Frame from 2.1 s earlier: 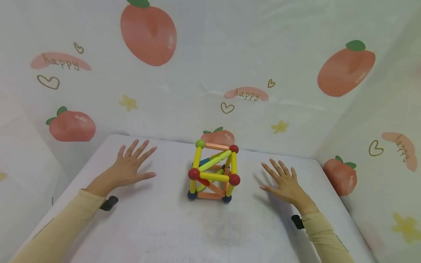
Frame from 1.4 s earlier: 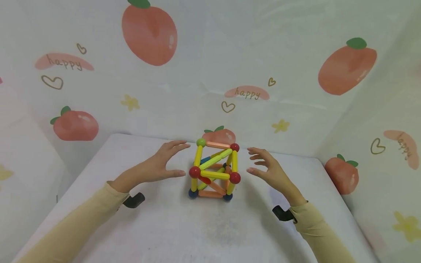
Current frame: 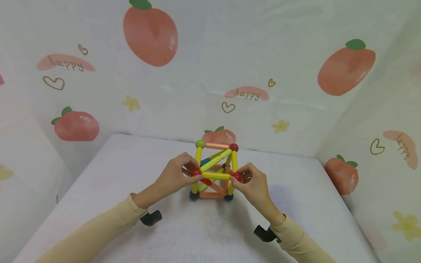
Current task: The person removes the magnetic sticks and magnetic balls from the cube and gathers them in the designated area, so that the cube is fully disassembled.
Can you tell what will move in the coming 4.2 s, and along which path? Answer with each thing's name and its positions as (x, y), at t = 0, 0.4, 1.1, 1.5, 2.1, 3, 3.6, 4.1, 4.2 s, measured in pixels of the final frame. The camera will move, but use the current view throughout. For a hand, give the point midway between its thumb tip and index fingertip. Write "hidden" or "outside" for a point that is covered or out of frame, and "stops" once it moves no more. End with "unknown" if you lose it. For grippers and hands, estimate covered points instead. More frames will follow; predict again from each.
red magnetic ball: (237, 177) (238, 177) (239, 177) (240, 175) (244, 174) (255, 165) (258, 160) stops
short red magnetic stick: hidden hidden hidden (233, 176) (235, 174) (248, 169) (256, 170) stops
right hand: (233, 177) (235, 177) (234, 177) (236, 174) (240, 172) (250, 164) (255, 160) stops

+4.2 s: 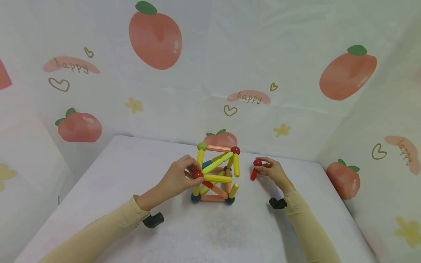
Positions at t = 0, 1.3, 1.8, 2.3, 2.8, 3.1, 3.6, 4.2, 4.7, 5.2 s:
red magnetic ball: (258, 164) (261, 173) (257, 164) stops
short red magnetic stick: (255, 174) (258, 187) stops
right hand: (255, 164) (258, 175) (254, 165) unknown

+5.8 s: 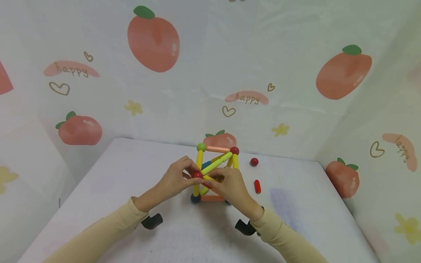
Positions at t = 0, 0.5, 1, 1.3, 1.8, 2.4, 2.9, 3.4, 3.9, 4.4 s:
long yellow magnetic stick: (216, 183) (223, 191) (248, 200) (259, 206) (262, 219) (265, 223) stops
right hand: (203, 181) (210, 183) (241, 191) (253, 197) (256, 209) (258, 213) (258, 213) (254, 203) (229, 190) (231, 188)

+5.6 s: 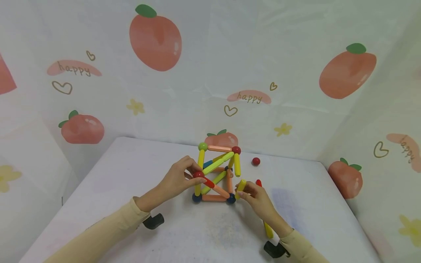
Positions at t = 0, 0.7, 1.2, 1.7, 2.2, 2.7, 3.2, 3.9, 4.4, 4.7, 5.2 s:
long yellow magnetic stick: (240, 189) (256, 192) (273, 209) (273, 222) stops
long yellow magnetic stick: (237, 165) (237, 165) (237, 165) (237, 165) (237, 165) (237, 165) (238, 165) (248, 172) (273, 208) (279, 218) (277, 221)
right hand: (235, 191) (253, 188) (268, 202) (268, 214) (266, 216) (266, 188) (237, 160) (240, 164) (267, 196) (273, 208) (270, 211)

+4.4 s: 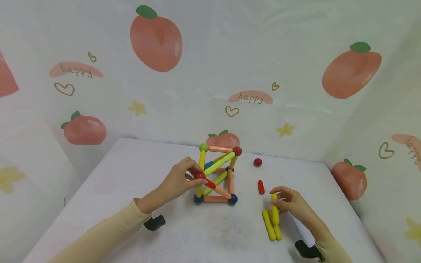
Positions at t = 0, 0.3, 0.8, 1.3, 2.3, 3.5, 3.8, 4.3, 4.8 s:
long yellow magnetic stick: (275, 210) (281, 221) (279, 223) stops
long peach magnetic stick: (231, 174) (231, 174) (231, 174) (231, 174) (231, 173) (270, 194) (283, 210) (283, 220) (283, 223)
right hand: (269, 197) (276, 209) (272, 213) (271, 214) (235, 172) (263, 185) (277, 200) (277, 211) (277, 213)

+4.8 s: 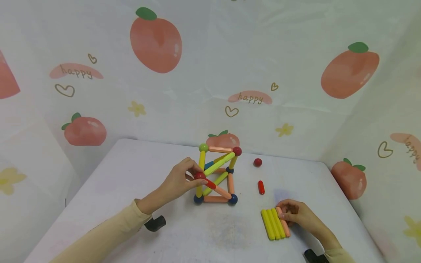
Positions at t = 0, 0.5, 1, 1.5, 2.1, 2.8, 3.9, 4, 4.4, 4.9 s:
long lime green magnetic stick: (214, 167) (214, 167) (214, 167) (214, 167) (214, 168) (214, 168) (217, 171) (220, 173) (238, 185) (276, 203)
right hand: (277, 213) (276, 213) (252, 189) (208, 173) (206, 174) (206, 174) (210, 171) (212, 172) (232, 178) (272, 194)

